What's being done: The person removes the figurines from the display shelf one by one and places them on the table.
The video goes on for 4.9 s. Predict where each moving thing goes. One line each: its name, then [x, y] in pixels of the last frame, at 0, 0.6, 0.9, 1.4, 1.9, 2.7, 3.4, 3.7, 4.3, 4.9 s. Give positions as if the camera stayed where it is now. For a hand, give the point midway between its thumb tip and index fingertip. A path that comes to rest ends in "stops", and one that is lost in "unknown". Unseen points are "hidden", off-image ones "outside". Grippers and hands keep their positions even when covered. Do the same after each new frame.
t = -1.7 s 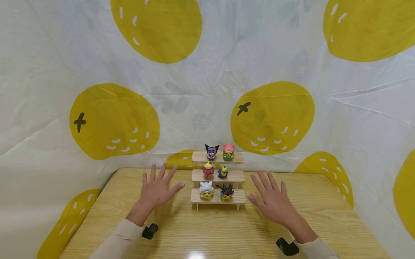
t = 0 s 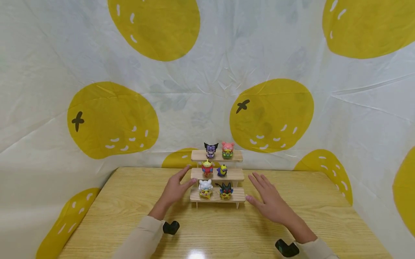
right hand: [252, 186] [252, 177] [251, 174] [247, 165] [243, 155] [236, 146] [231, 147] [232, 147] [234, 146] [235, 148]

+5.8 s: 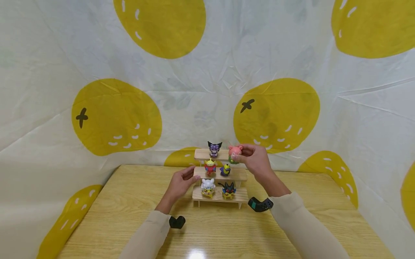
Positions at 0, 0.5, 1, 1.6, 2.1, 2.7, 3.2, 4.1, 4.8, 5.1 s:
pink and green figurine: [235, 153] [234, 157] [234, 161] [234, 167] [233, 169] [230, 174] [230, 176] [226, 180] [224, 183] [223, 184]
right hand: [239, 152] [237, 155] [236, 159] [236, 165] [235, 169] [232, 172] [232, 175] [229, 178] [227, 182] [226, 183]

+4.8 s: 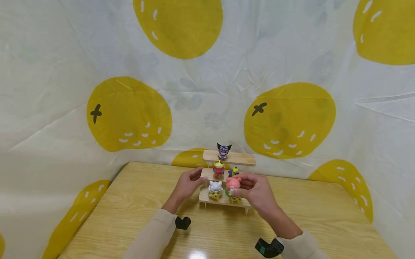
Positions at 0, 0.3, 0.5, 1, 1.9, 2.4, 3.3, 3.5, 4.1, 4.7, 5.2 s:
pink and green figurine: [233, 186] [231, 187] [230, 187] [227, 190] [224, 192] [220, 196] [213, 200] [212, 200] [210, 203] [207, 205] [206, 205]
right hand: [236, 185] [234, 186] [233, 187] [230, 189] [226, 193] [222, 196] [215, 200] [214, 201] [211, 204] [209, 206] [207, 208]

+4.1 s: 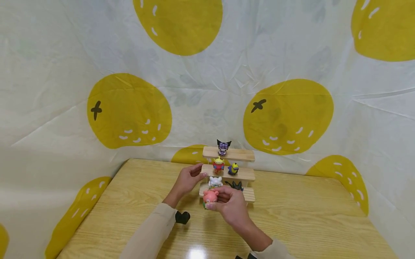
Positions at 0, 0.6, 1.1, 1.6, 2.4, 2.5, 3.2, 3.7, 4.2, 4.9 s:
pink and green figurine: [210, 198] [207, 200] [206, 201] [206, 202] [204, 202] stops
right hand: [212, 199] [209, 201] [207, 203] [207, 204] stops

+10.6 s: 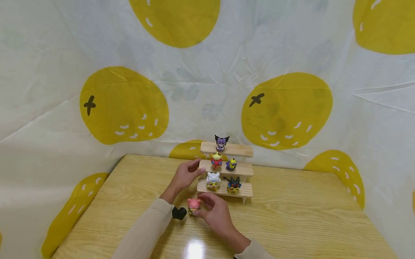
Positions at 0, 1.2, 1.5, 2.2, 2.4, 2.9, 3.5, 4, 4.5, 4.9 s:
right hand: [199, 205] [221, 180] [225, 168] [227, 154] [228, 151] [231, 147] [231, 142] [227, 140] stops

